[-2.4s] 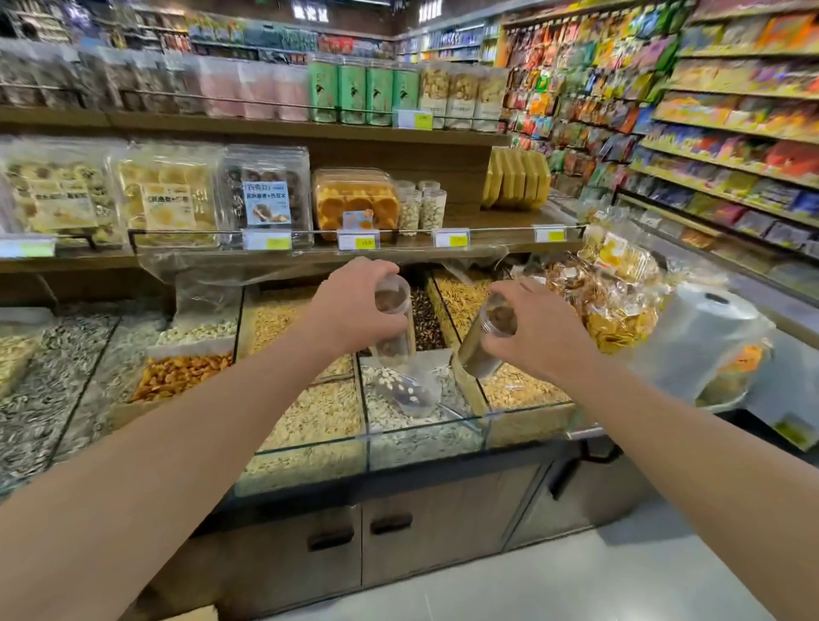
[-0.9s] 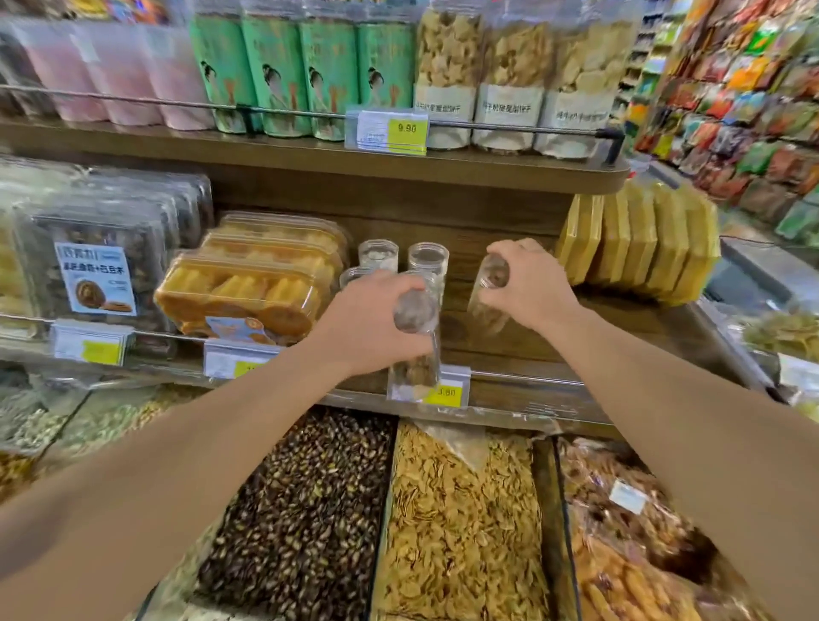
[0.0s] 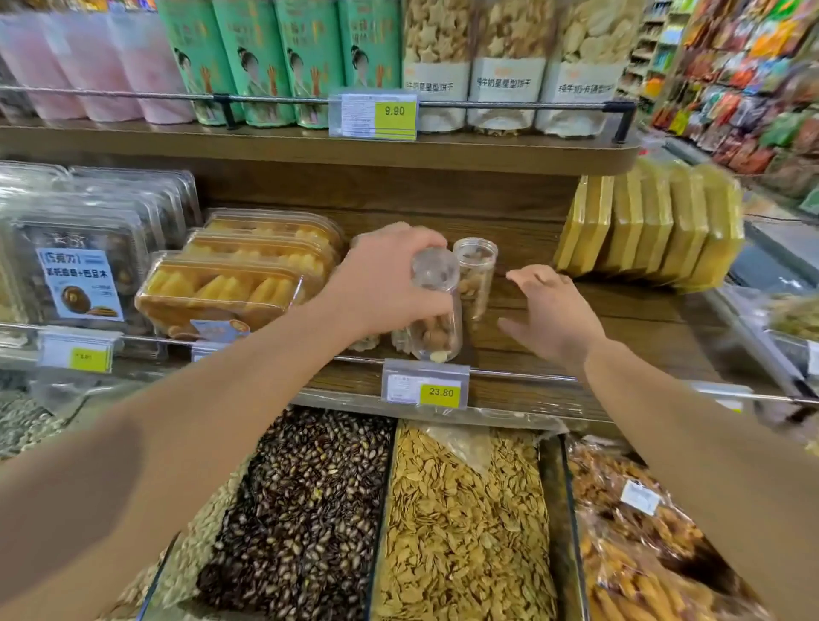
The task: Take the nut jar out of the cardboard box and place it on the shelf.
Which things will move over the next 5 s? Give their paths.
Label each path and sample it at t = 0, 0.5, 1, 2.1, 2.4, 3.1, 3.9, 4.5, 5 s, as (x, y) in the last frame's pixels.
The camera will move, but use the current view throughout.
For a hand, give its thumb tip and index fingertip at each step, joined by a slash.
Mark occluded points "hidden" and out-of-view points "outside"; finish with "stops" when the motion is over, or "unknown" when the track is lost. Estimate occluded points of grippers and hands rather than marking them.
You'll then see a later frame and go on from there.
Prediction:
clear plastic nut jar: (435, 307) (527, 276) (527, 283) (397, 449) (397, 449) hidden hidden hidden hidden
left hand: (449, 299)/(447, 243) (545, 274)/(542, 231) (534, 275)/(529, 246) outside outside unknown
right hand: (498, 318)/(511, 270) (565, 353)/(578, 305) (557, 345)/(570, 299) outside outside unknown

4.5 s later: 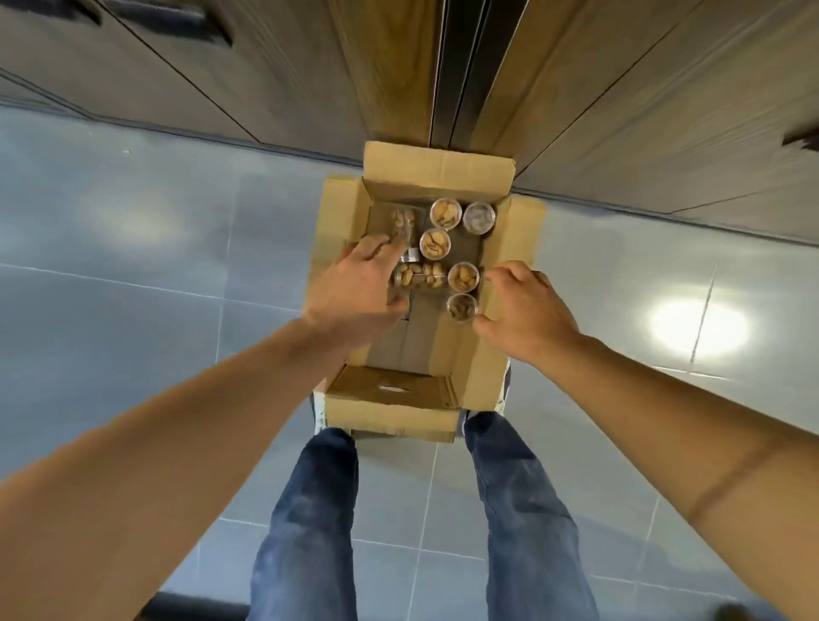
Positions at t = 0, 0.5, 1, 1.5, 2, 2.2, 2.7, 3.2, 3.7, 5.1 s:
clear plastic nut jar: (435, 245) (435, 245) (438, 247) (429, 264) (400, 263) (399, 266) hidden hidden hidden hidden
clear plastic nut jar: (461, 307) (461, 307) (452, 297) (445, 312) (455, 318) (508, 356) hidden hidden hidden hidden
left hand: (400, 290)/(401, 236) (398, 292)/(408, 254) (427, 270)/(445, 236) (420, 275)/(437, 245) (395, 281)/(417, 218) (393, 305)/(436, 174) unknown
right hand: (473, 312)/(484, 269) (428, 324)/(451, 299) (453, 312)/(456, 283) (449, 319)/(447, 299) (468, 330)/(482, 288) (526, 387)/(572, 292) unknown

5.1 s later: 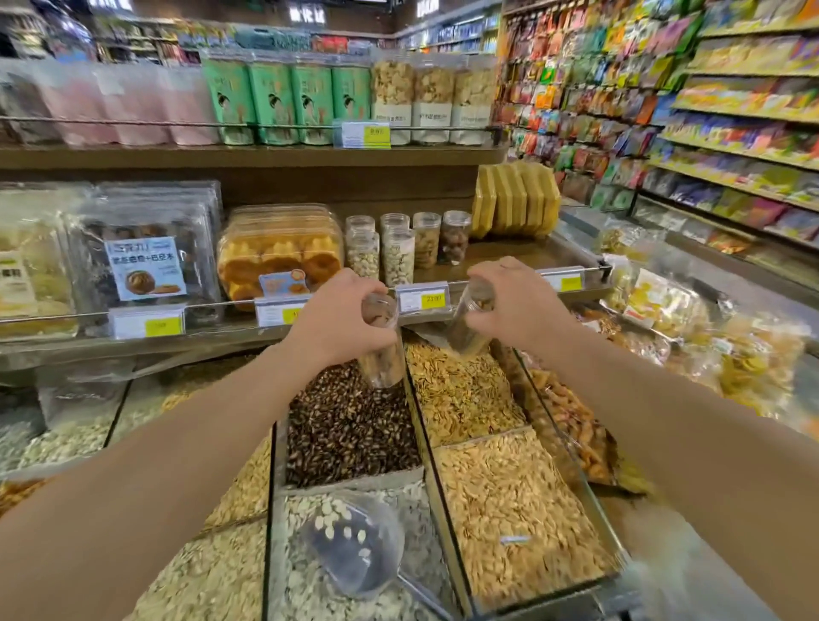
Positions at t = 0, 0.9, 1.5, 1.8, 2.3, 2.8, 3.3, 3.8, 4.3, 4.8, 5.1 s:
clear plastic nut jar: (380, 341) (405, 288) (415, 270) (457, 237) (463, 251) (468, 249) (459, 253) stops
clear plastic nut jar: (471, 318) (434, 253) stops
left hand: (396, 331)/(389, 289) (417, 273)/(411, 249) (426, 259)/(423, 236) (471, 226)/(465, 203) (475, 243)/(470, 228) (476, 241)/(471, 221) (413, 315)/(406, 282) (283, 528)/(273, 467) outside unknown
right hand: (467, 313)/(467, 271) (430, 245)/(427, 225) (442, 246)/(447, 226) (486, 273)/(487, 251) (494, 293)/(494, 269) (494, 296)/(494, 269) (456, 328)/(456, 288) (339, 505)/(333, 438) outside unknown

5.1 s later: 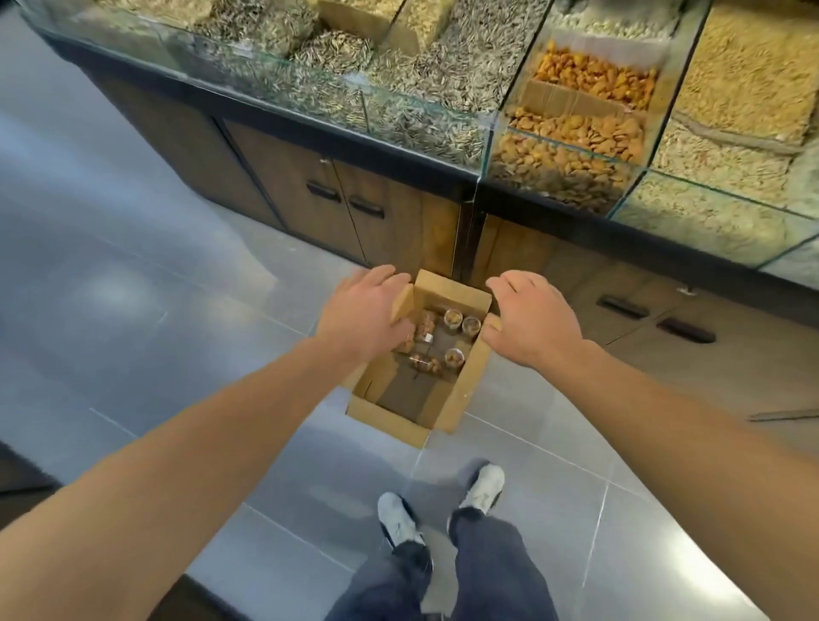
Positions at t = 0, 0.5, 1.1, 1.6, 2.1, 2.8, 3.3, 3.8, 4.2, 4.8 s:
clear plastic nut jar: (424, 364) (424, 364) (424, 364) (426, 362) (427, 361) (419, 282) (492, 217) (783, 228) outside outside
clear plastic nut jar: (453, 360) (453, 360) (453, 360) (443, 357) (446, 360) (443, 299) (541, 273) outside outside outside
left hand: (410, 314)/(407, 270) (403, 287)/(405, 265) (403, 340)/(408, 324) (413, 361)/(417, 350) (412, 366)/(419, 349) (409, 284)/(427, 264) (482, 221)/(519, 179) outside outside outside
right hand: (480, 315)/(486, 279) (454, 307)/(460, 282) (429, 348)/(440, 337) (438, 361)/(448, 345) (450, 367)/(452, 352) (442, 306)/(455, 287) (540, 275)/(581, 247) outside outside outside

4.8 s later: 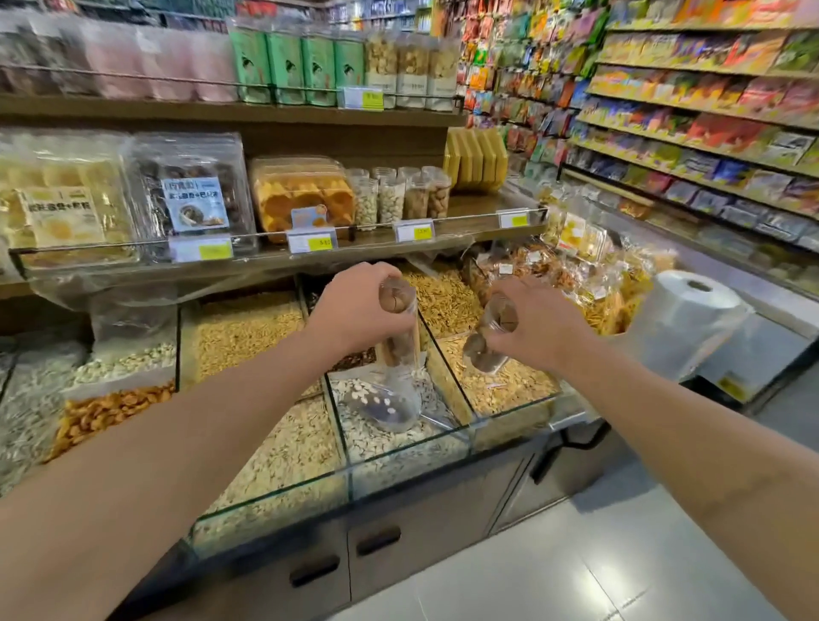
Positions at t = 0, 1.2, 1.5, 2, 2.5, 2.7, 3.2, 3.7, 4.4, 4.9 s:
clear plastic nut jar: (397, 323) (460, 216) (459, 208) (447, 194) (449, 190) (460, 180) (465, 186) (460, 193) stops
clear plastic nut jar: (490, 334) (509, 190) (492, 169) (458, 178) (459, 171) stops
left hand: (414, 315)/(402, 277) (472, 207)/(457, 188) (469, 198)/(456, 181) (454, 181)/(445, 168) (457, 176)/(448, 164) (472, 169)/(459, 155) (478, 181)/(471, 169) (466, 190)/(461, 174) (469, 194)/(462, 179) (411, 288)/(394, 267)
right hand: (485, 333)/(488, 292) (502, 190)/(502, 176) (489, 169)/(489, 154) (449, 178)/(447, 165) (454, 178)/(458, 157) (476, 200)/(477, 183) (483, 229)/(481, 217) (482, 231)/(481, 216) (487, 220)/(486, 200) (442, 287)/(435, 259)

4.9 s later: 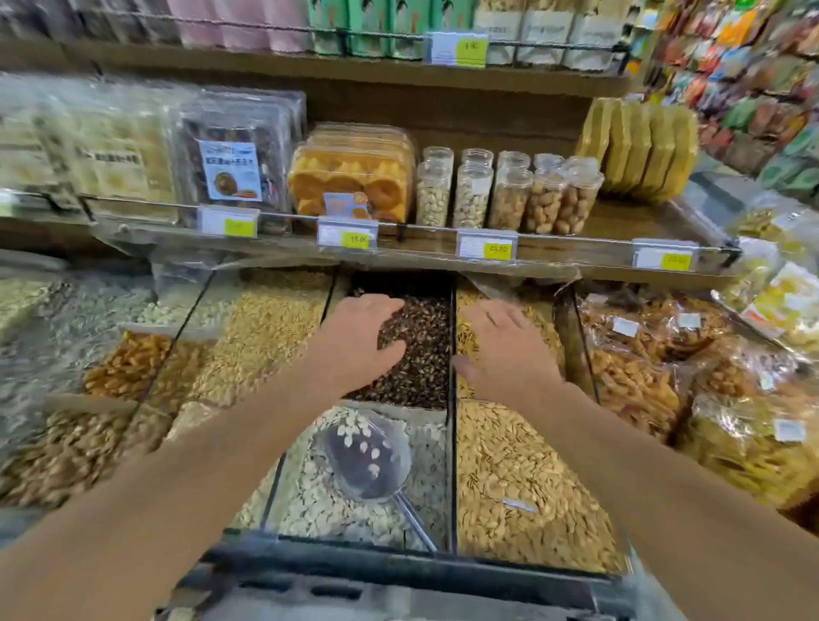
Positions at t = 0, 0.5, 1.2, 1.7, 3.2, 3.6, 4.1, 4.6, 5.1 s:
left hand: (402, 341)/(398, 301) (86, 598)/(84, 515) outside outside outside outside outside outside outside
right hand: (454, 352)/(465, 304) (199, 583)/(218, 493) outside outside outside outside outside outside outside

